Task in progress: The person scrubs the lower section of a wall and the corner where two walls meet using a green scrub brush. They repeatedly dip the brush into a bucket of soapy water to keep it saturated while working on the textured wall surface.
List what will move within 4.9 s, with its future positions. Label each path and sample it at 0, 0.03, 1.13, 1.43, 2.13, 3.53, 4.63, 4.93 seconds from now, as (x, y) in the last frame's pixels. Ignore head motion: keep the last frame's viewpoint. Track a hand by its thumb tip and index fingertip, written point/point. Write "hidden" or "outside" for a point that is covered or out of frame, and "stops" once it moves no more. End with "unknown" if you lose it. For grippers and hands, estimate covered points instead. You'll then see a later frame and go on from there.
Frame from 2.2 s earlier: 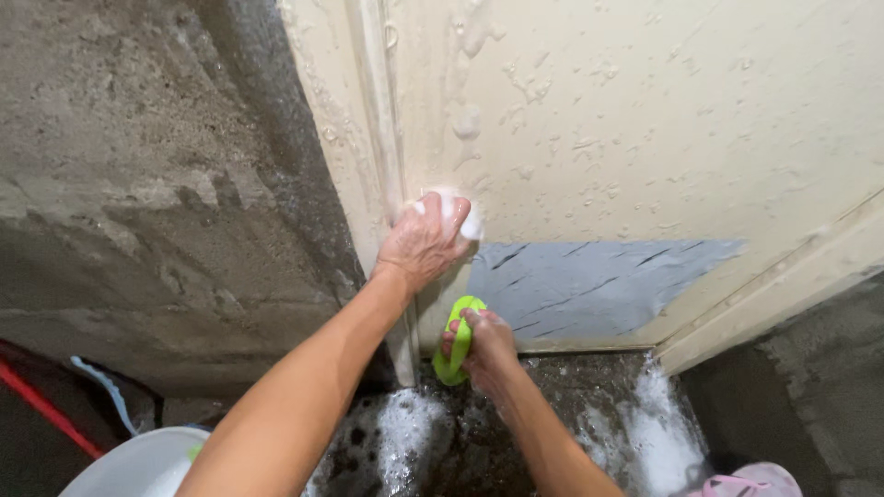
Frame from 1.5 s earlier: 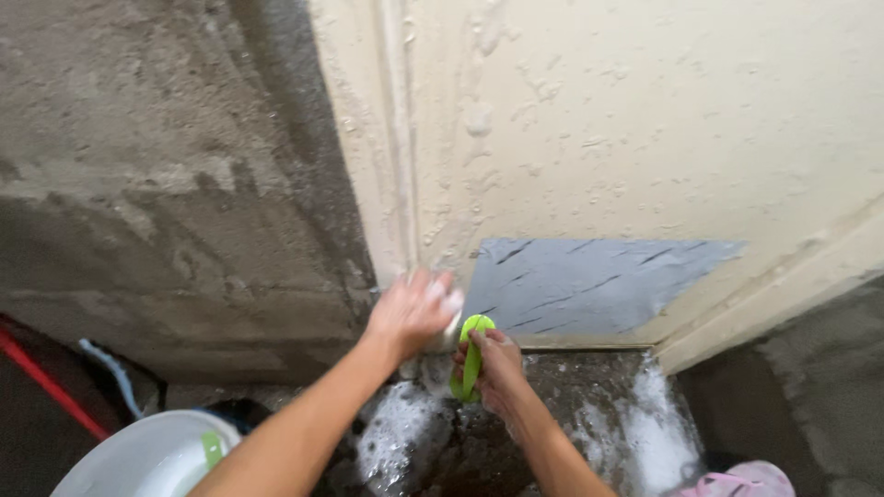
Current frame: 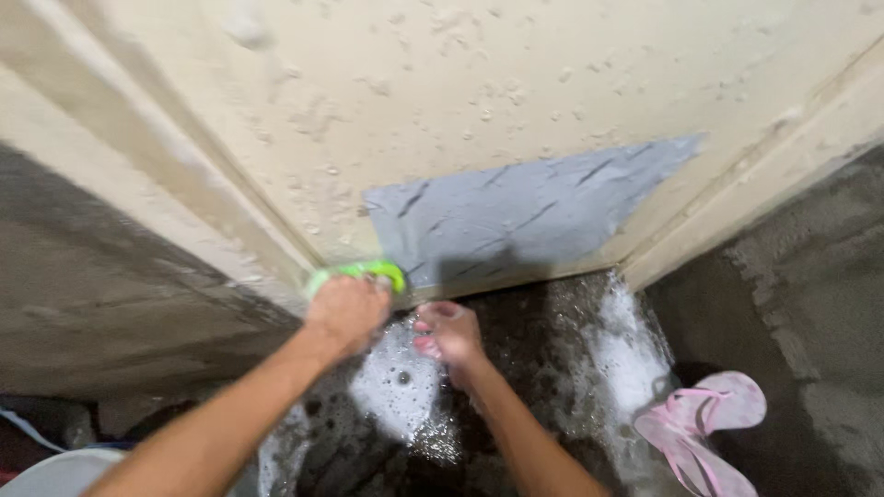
green scrub brush: (358, 277) (351, 271) (333, 295) (354, 311) (339, 307) (406, 316) (448, 302) (415, 307)
left hand: (369, 309)/(370, 295) (364, 306)/(367, 290) (368, 321)/(365, 317) (388, 332)/(379, 334) (375, 332)/(369, 333) (411, 332)/(424, 317) (446, 321)/(470, 309) (419, 324)/(437, 314)
right hand: (421, 308)/(422, 309) (425, 308)/(428, 309) (431, 289)/(447, 288) (431, 288)/(443, 286) (436, 291)/(448, 288) (502, 316)/(535, 280) (519, 388)/(528, 344) (561, 300)/(599, 292)

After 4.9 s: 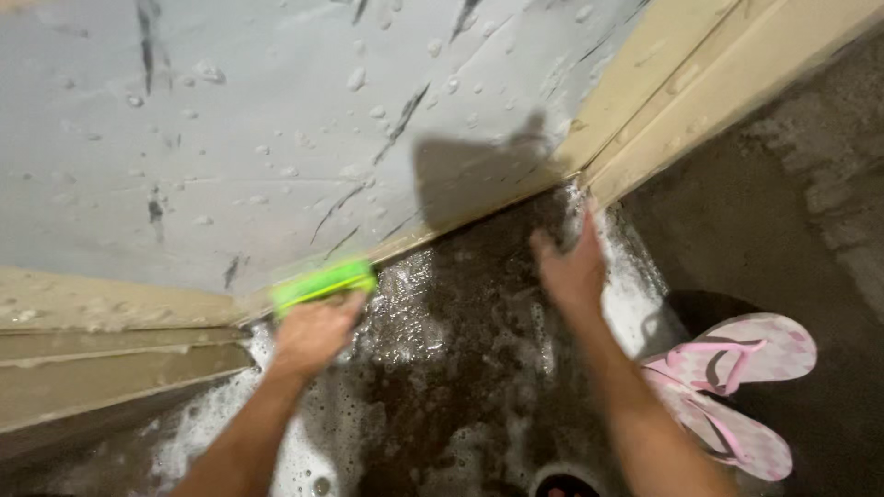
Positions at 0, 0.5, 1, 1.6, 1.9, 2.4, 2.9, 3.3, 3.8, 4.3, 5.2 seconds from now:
green scrub brush: (325, 287) (299, 305) (289, 305) (258, 320) (272, 339) (241, 309) (201, 292) (178, 303) (135, 298) (112, 319) (123, 323)
left hand: (334, 311)/(361, 288) (324, 326)/(338, 306) (340, 324)/(336, 312) (289, 329)/(285, 325) (297, 347)/(308, 360) (273, 300)/(285, 324) (223, 293)/(239, 300) (196, 300)/(195, 299) (154, 307)/(161, 308) (133, 337)/(145, 341) (162, 342)/(158, 330)
right hand: (535, 236)/(591, 212) (512, 209)/(582, 162) (483, 191)/(550, 169) (438, 224)/(504, 186) (409, 255)/(467, 207) (387, 266)/(447, 213) (378, 276)/(434, 223) (367, 267)/(428, 219) (341, 239)/(402, 190) unknown

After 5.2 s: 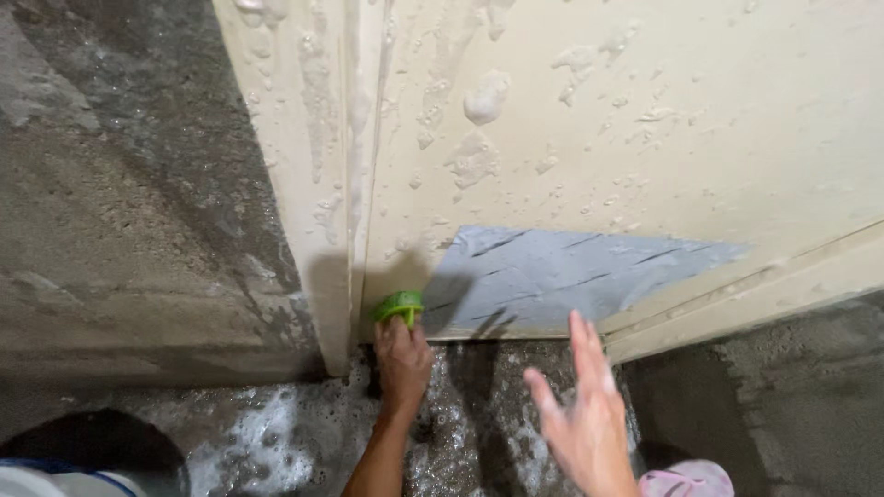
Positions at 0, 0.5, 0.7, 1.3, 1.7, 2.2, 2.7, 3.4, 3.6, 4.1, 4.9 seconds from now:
green scrub brush: (399, 306) (397, 314) (405, 306) (422, 295) (401, 308) (391, 315) (389, 325) (404, 252) (389, 224) (365, 251) (544, 211)
left hand: (419, 323)/(408, 317) (414, 325)/(404, 326) (425, 320)/(415, 313) (437, 313)/(427, 308) (416, 313)/(406, 313) (406, 322)/(397, 323) (403, 328)/(397, 324) (422, 263)/(412, 266) (396, 241)/(394, 251) (379, 269)/(372, 276) (568, 236)/(564, 247)
right hand: (526, 372)/(582, 308) (507, 355)/(535, 302) (506, 353)/(531, 300) (504, 355)/(530, 301) (512, 361)/(537, 305) (506, 362)/(529, 307) (507, 364)/(529, 306) (528, 361)/(560, 298) (543, 359)/(578, 297) (551, 351)/(591, 292) (551, 357)/(592, 302)

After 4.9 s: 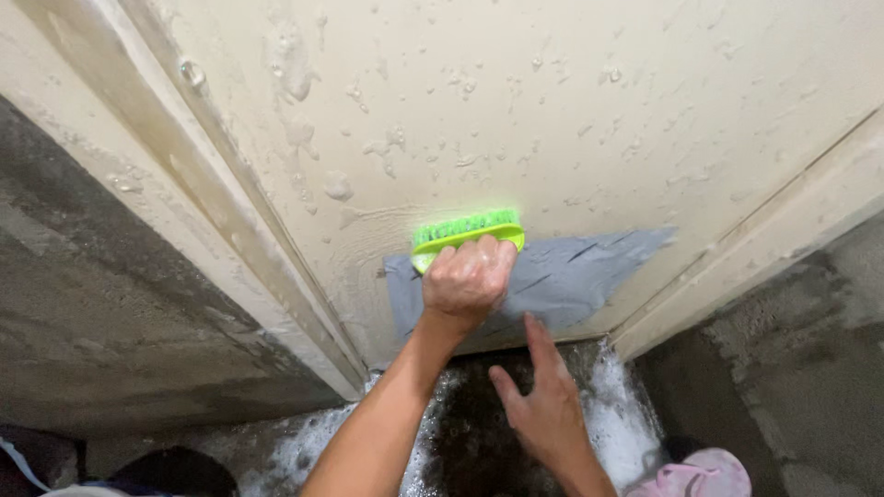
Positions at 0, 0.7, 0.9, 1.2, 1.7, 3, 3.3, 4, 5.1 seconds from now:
green scrub brush: (467, 237) (491, 253) (370, 281) (538, 246) (420, 266) (383, 280) (576, 245) (595, 257) (586, 265)
left hand: (494, 257)/(491, 268) (522, 274)/(517, 280) (411, 285)/(411, 296) (570, 259)/(569, 268) (452, 285)/(447, 291) (419, 293)/(418, 281) (607, 272)/(597, 264) (624, 288)/(630, 279) (616, 291)/(620, 283)
right hand: (496, 374)/(532, 315) (512, 378)/(551, 326) (515, 382)/(552, 329) (512, 376)/(555, 326) (539, 371)/(580, 323) (542, 386)/(573, 337) (547, 384)/(581, 341) (581, 400)/(616, 356) (585, 399)/(619, 357)

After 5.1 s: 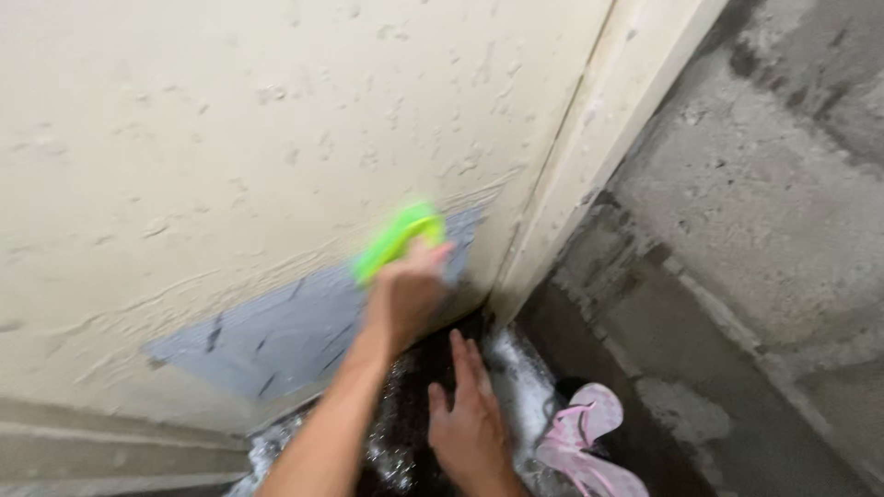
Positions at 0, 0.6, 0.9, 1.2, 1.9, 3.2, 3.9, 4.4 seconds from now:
green scrub brush: (399, 242) (501, 197) (355, 263) (520, 162) (518, 218) (515, 205) (582, 73) (549, 161)
left hand: (437, 259)/(442, 247) (542, 203)/(522, 214) (404, 267)/(392, 273) (552, 158)/(535, 178) (527, 224)/(514, 229) (514, 208)/(503, 202) (585, 95)/(570, 99) (555, 162)/(546, 172)
right hand: (434, 387)/(461, 327) (436, 381)/(467, 319) (456, 367)/(479, 311) (475, 360)/(496, 320) (508, 380)/(526, 339) (525, 371)/(535, 348) (523, 364)/(534, 342) (529, 365)/(540, 342)

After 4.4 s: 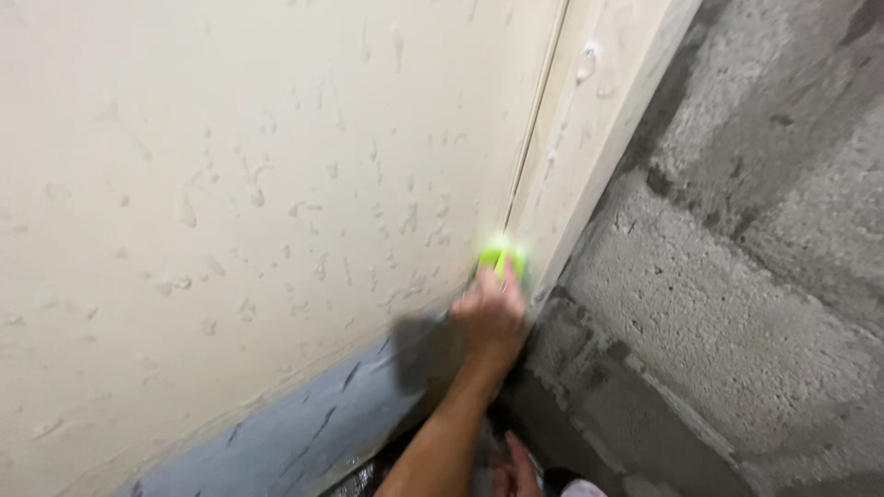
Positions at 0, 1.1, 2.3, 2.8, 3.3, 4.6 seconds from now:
green scrub brush: (501, 262) (466, 318) (490, 286) (485, 300) (475, 315) (459, 352)
left hand: (506, 263)/(500, 272) (472, 319)/(463, 329) (495, 295)/(488, 301) (488, 315)/(480, 312) (476, 327)/(472, 335) (458, 359)/(454, 360)
right hand: (502, 457)/(513, 431) (495, 461)/(508, 423) (517, 299)/(594, 205) (563, 266)/(573, 226) (541, 275)/(575, 222) (525, 295)/(579, 233)

